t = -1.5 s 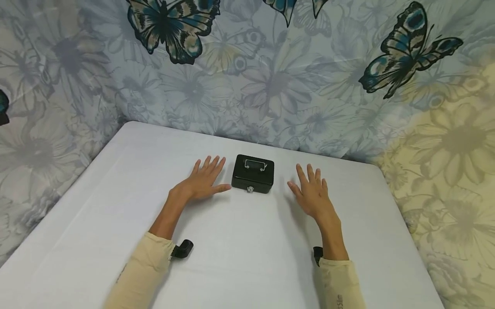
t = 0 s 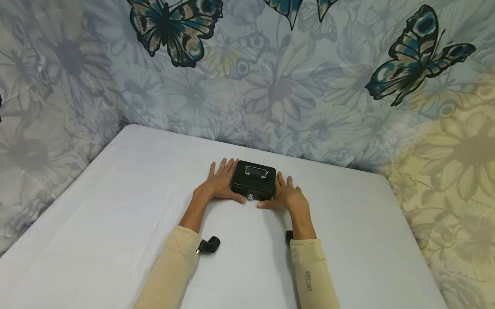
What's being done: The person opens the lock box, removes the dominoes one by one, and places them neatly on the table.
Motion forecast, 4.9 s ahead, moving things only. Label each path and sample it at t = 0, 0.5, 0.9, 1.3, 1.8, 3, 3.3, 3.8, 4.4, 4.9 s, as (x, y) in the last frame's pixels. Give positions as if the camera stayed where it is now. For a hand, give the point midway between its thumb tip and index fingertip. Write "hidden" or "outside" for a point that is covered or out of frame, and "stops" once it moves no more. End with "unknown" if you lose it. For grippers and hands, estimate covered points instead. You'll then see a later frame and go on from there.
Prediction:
left hand: (248, 180) (250, 178) (249, 175) (251, 171) stops
right hand: (275, 189) (276, 185) (276, 183) (276, 183) (277, 183) (309, 199) (309, 204) (307, 205) (307, 203) (303, 203)

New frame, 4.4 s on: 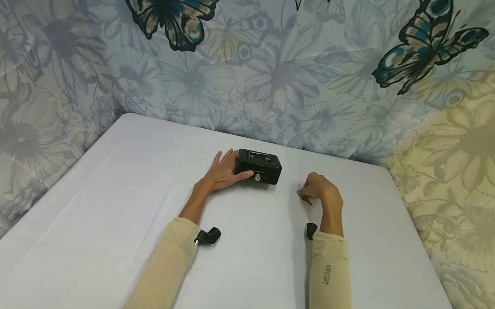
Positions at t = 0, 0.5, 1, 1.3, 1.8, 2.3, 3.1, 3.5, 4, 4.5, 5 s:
small silver keys on a ring: (303, 197) (298, 193) (286, 192) (282, 192) (266, 188) (258, 184) (258, 180) stops
right hand: (308, 195) (305, 195) (298, 193) (292, 194) (277, 192) (269, 191) (268, 187) (267, 183) (268, 180) (266, 181) (265, 185)

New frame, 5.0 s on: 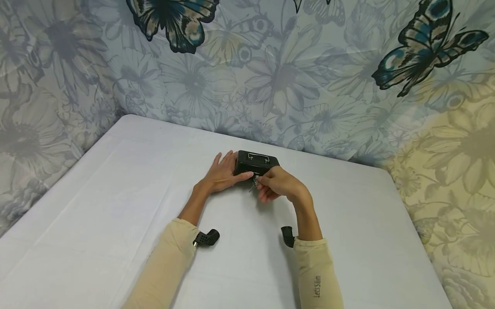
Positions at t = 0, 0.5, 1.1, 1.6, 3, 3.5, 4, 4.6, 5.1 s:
small silver keys on a ring: (254, 183) (255, 183) (253, 190) (251, 197) stops
left hand: (252, 162) (251, 161) (250, 166) (249, 171) stops
right hand: (264, 187) (263, 186) (261, 193) (280, 173) (278, 176) (279, 165) (286, 154) (290, 141) (287, 143)

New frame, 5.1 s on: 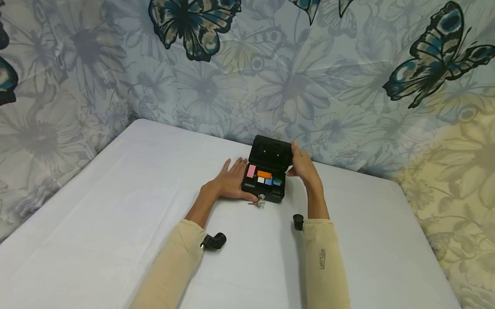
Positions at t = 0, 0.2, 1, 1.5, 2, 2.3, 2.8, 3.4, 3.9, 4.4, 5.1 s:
green domino: (278, 180) (278, 180) (278, 180) (278, 180) (278, 180) (277, 180) (277, 177) (277, 176) (282, 173) (284, 169) (290, 171)
right hand: (297, 150) (301, 146) (317, 166) (304, 170) (290, 177) (289, 178) (286, 178) (286, 177) (289, 175) (291, 172) (299, 168)

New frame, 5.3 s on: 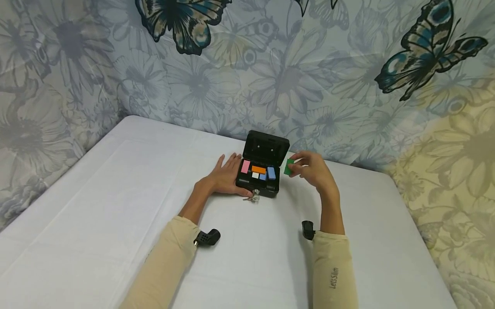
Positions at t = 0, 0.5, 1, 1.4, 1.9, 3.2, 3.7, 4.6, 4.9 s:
green domino: (288, 167) (294, 180) (294, 188) stops
right hand: (296, 164) (301, 177) (301, 185) (302, 187) (302, 188) (302, 186) (298, 178) (281, 171) (280, 174)

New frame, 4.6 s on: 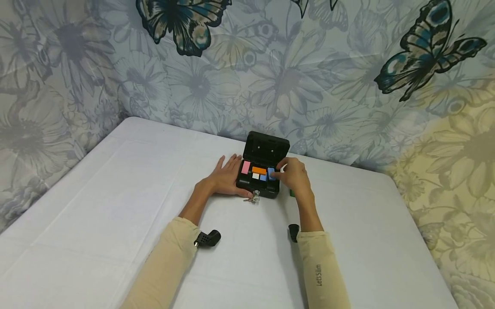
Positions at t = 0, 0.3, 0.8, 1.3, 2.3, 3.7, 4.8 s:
light blue domino: (271, 173) (272, 172) (272, 172) (271, 171) (268, 166) (300, 172) (300, 191)
right hand: (282, 172) (280, 174) (281, 175) (280, 174) (277, 165) (309, 170) (307, 189)

